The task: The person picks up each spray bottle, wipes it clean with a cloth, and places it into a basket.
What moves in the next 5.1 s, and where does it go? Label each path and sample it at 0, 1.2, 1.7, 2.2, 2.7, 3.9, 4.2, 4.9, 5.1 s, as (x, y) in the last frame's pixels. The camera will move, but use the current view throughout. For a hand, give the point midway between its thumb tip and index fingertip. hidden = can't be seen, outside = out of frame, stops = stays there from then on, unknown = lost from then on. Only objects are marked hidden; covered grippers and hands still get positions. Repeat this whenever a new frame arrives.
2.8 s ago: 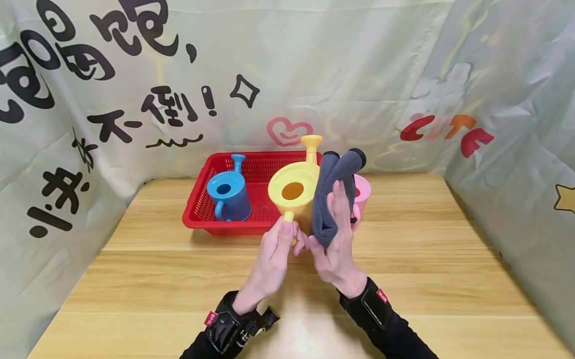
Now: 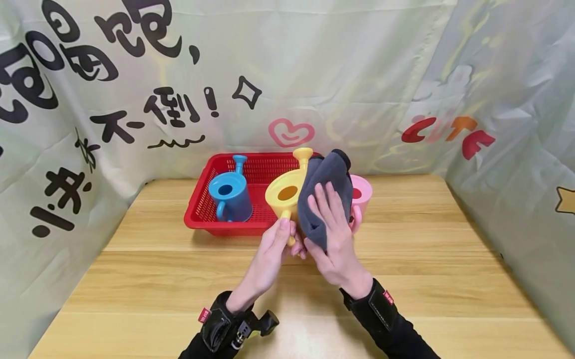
dark grey cloth: (323, 195) (324, 197) (327, 203) (326, 198) (323, 198) (328, 204) (324, 203) (327, 204) (330, 205)
right hand: (313, 218) (312, 223) (329, 210) (318, 218) (314, 223) (331, 209) (324, 216) (330, 212) (335, 206)

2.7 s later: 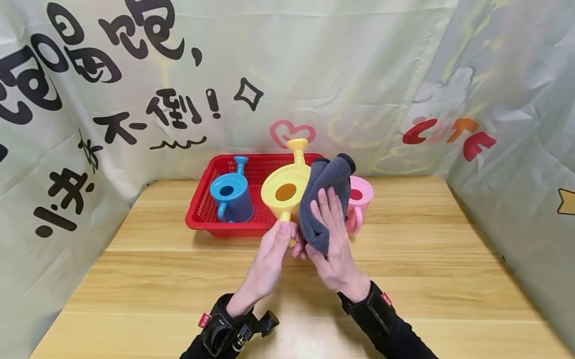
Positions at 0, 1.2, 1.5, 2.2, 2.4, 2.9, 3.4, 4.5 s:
yellow watering can: (287, 195) (293, 198) (290, 197) (292, 197) (295, 199) (301, 201) (302, 201) (306, 212)
dark grey cloth: (324, 199) (329, 205) (325, 204) (327, 205) (331, 206) (340, 208) (348, 210) (354, 236)
left hand: (299, 234) (302, 240) (300, 238) (301, 239) (302, 241) (303, 244) (283, 233) (267, 209)
right hand: (315, 224) (332, 210) (325, 217) (330, 213) (336, 207) (344, 200) (356, 199) (365, 194)

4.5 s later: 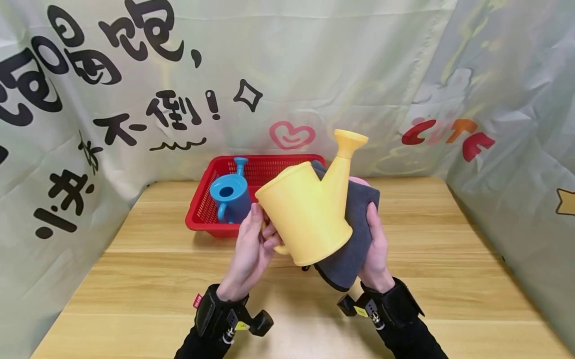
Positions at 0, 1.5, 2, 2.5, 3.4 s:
yellow watering can: (305, 213) (302, 233) (302, 236) (312, 249) (298, 234)
dark grey cloth: (353, 237) hidden (342, 207) (327, 193) (336, 249)
left hand: (266, 210) (275, 207) (275, 211) (287, 213) (268, 208)

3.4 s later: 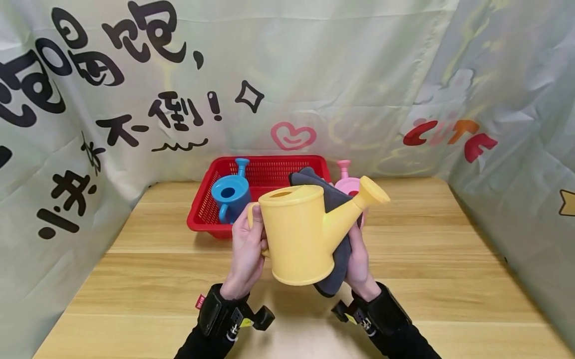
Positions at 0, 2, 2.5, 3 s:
yellow watering can: (300, 234) (297, 233) (305, 246) (287, 231)
dark grey cloth: (338, 249) (341, 252) (335, 263) (330, 274)
left hand: (270, 209) (266, 204) (274, 208) (257, 201)

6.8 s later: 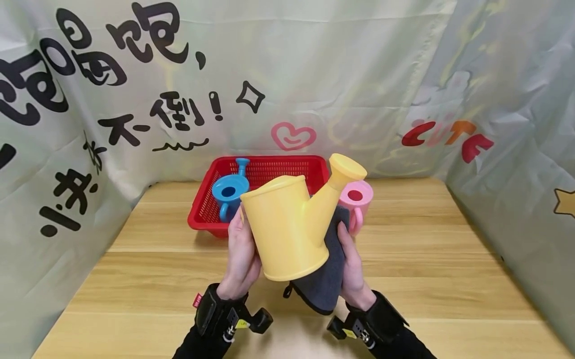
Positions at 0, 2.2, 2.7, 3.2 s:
yellow watering can: (287, 228) (303, 237) stops
left hand: (257, 199) (274, 209) (274, 207) (270, 205)

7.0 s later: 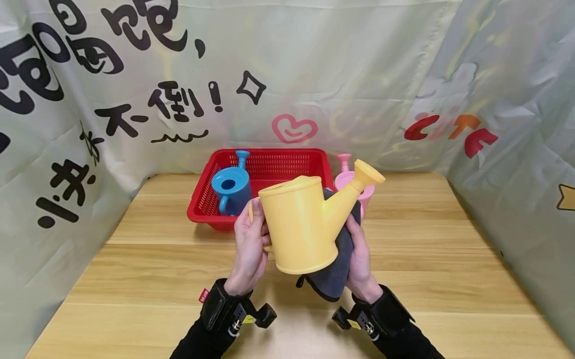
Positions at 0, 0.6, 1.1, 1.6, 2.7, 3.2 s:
yellow watering can: (300, 225) (307, 229) (307, 232) (304, 230) (310, 240) (296, 211)
dark grey cloth: (341, 259) (347, 249) (345, 254) (344, 260) (342, 245) (341, 238)
left hand: (271, 202) (277, 205) (280, 204) (275, 203) (284, 204) (261, 201)

